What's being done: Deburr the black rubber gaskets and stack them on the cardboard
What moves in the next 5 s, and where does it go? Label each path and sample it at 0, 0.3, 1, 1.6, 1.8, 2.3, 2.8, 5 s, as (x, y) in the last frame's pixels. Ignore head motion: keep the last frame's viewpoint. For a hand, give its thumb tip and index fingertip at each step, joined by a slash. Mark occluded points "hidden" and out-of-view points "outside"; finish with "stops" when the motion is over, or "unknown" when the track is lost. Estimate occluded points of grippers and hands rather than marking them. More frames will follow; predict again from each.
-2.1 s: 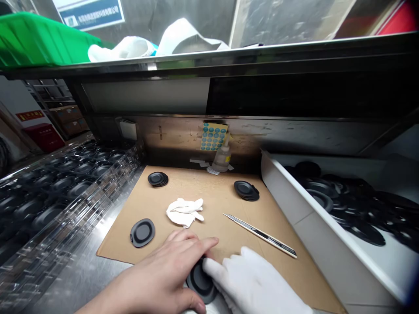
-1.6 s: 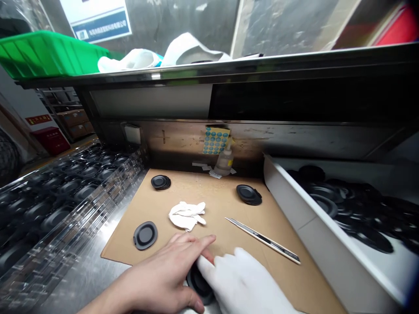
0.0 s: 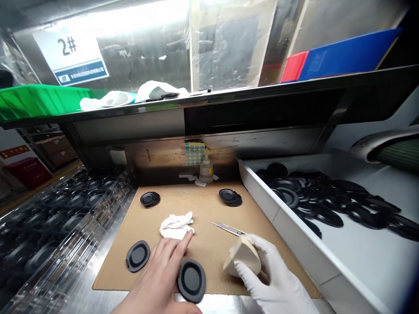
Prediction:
black rubber gasket: (192, 280) (188, 290) (195, 281) (195, 285) (196, 292) (197, 292) (197, 290) hidden
black rubber gasket: (138, 256) (138, 256) (138, 256) (138, 256) (138, 256) (138, 256) (138, 256) (185, 262)
beige sanding sponge: hidden (241, 266) (235, 268) (194, 278) (187, 269) (202, 263) (222, 247) hidden
left hand: (193, 312)/(190, 233) outside/(193, 237) (200, 308)/(188, 239) (204, 313)/(188, 241) (201, 311)/(189, 243) outside/(188, 241) outside/(186, 240) (192, 281)/(178, 248)

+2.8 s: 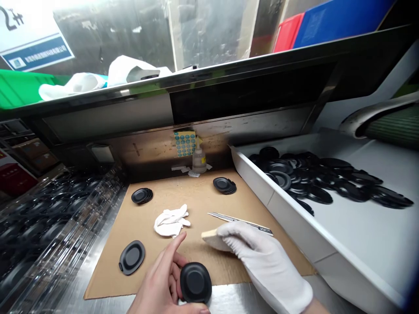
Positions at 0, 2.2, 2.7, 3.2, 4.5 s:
black rubber gasket: (132, 257) (181, 257) (195, 270) (199, 285) (199, 293)
beige sanding sponge: (217, 239) hidden hidden (188, 266) (189, 268)
left hand: (201, 313)/(182, 234) (190, 274)/(174, 244) (201, 296)/(188, 231) (210, 308)/(190, 225) outside/(193, 227)

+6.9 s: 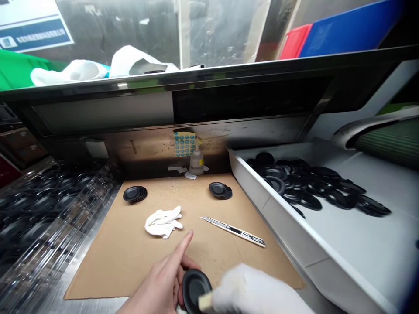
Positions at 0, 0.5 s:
beige sanding sponge: (210, 302) (201, 274)
right hand: (213, 301)/(208, 300) outside

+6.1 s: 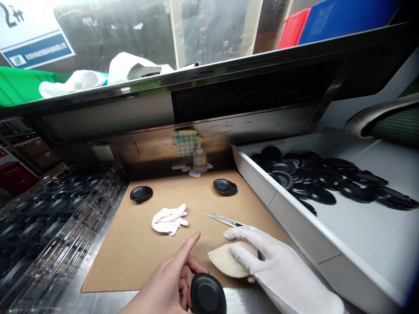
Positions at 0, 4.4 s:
black rubber gasket: (208, 296) (203, 279)
beige sanding sponge: (232, 259) (212, 256)
left hand: outside/(197, 233) (214, 312)/(196, 229)
right hand: (237, 245)/(226, 237) (215, 241)/(209, 261)

